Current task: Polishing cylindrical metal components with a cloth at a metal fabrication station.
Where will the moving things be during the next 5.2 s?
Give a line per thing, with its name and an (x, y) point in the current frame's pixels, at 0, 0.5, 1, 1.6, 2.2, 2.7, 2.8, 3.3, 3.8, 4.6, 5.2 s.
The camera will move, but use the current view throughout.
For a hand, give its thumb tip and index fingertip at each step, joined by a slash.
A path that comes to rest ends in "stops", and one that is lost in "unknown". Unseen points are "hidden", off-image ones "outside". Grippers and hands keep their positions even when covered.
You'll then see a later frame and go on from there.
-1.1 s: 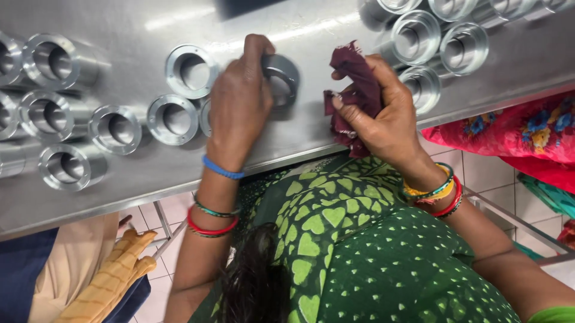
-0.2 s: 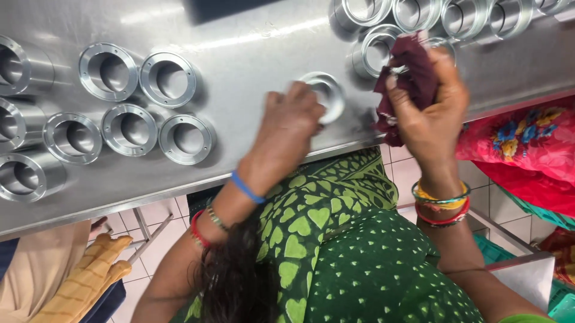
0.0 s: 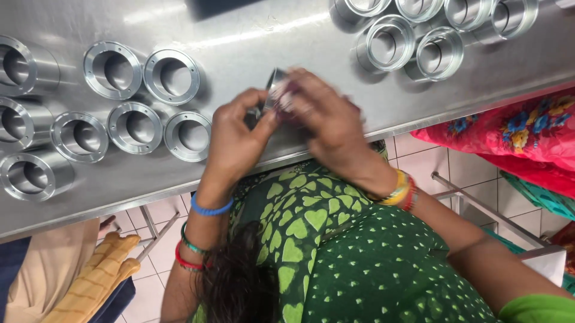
maroon cloth: (301, 100) (291, 98) (331, 103) (378, 86) (381, 85) (300, 92) (303, 95) (328, 103) (377, 98) (308, 96) (324, 118)
short steel cylinder: (277, 94) (278, 128) (264, 102) (226, 108) (220, 110) stops
short steel cylinder: (361, 4) (361, 4) (361, 4) (361, 4) (304, 81) (262, 128) (265, 131) (236, 97) (242, 56) (215, 55) (215, 55)
short steel cylinder: (387, 44) (387, 44) (387, 44) (387, 44) (387, 44) (387, 44) (387, 44) (387, 44) (387, 44) (299, 118) (295, 111)
left hand: (285, 118)/(279, 107) (303, 151)/(298, 137) (273, 124)/(266, 77) (235, 96)/(248, 83) (321, 115)/(317, 94) (305, 152)/(302, 131) (309, 148)/(305, 135) (269, 113)/(262, 65) (231, 42)/(249, 20) (312, 137)/(310, 115) (314, 147)/(305, 126)
right hand: (315, 112)/(297, 81) (296, 121)/(280, 85) (305, 123)/(313, 73) (361, 81)/(373, 55) (360, 91)/(369, 64) (307, 123)/(284, 84) (309, 120)/(288, 81) (306, 113)/(312, 65) (362, 90)/(372, 62) (314, 118)/(301, 90) (313, 107)/(304, 84)

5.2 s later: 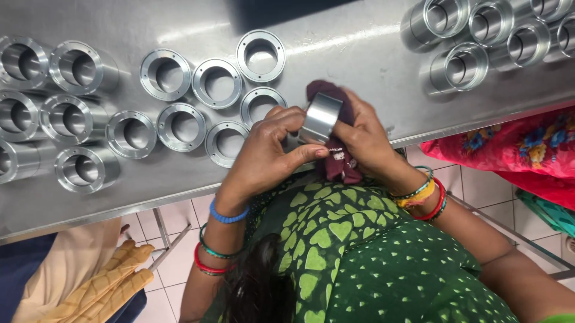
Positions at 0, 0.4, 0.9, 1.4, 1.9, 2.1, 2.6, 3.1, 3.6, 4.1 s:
maroon cloth: (336, 130) (350, 121) (425, 110) (399, 102) (356, 90) (338, 93) (364, 102) (391, 95) (424, 90) (360, 148)
short steel cylinder: (321, 118) (311, 102) (300, 125) (311, 121) stops
short steel cylinder: (461, 68) (461, 68) (433, 83) (359, 83) (349, 111) (333, 120) (328, 101) (321, 72) (309, 64) (309, 64)
short steel cylinder: (442, 16) (442, 16) (442, 16) (442, 16) (442, 16) (442, 16) (442, 16) (442, 16) (378, 69) (378, 107)
left hand: (328, 157)/(319, 137) (300, 114)/(293, 45) (291, 119)/(308, 106) (330, 105)/(337, 94) (341, 139)/(337, 123) (335, 150)/(334, 130) (323, 142)/(315, 117) (293, 66)/(305, 38) (357, 104)/(360, 93) (363, 142)/(357, 129)
right hand: (326, 119)/(317, 98) (329, 129)/(341, 84) (415, 98)/(437, 68) (389, 91)/(407, 57) (331, 105)/(335, 77) (328, 115)/(320, 79) (343, 112)/(347, 72) (372, 95)/(390, 59) (406, 86)/(419, 49) (355, 112)/(343, 90)

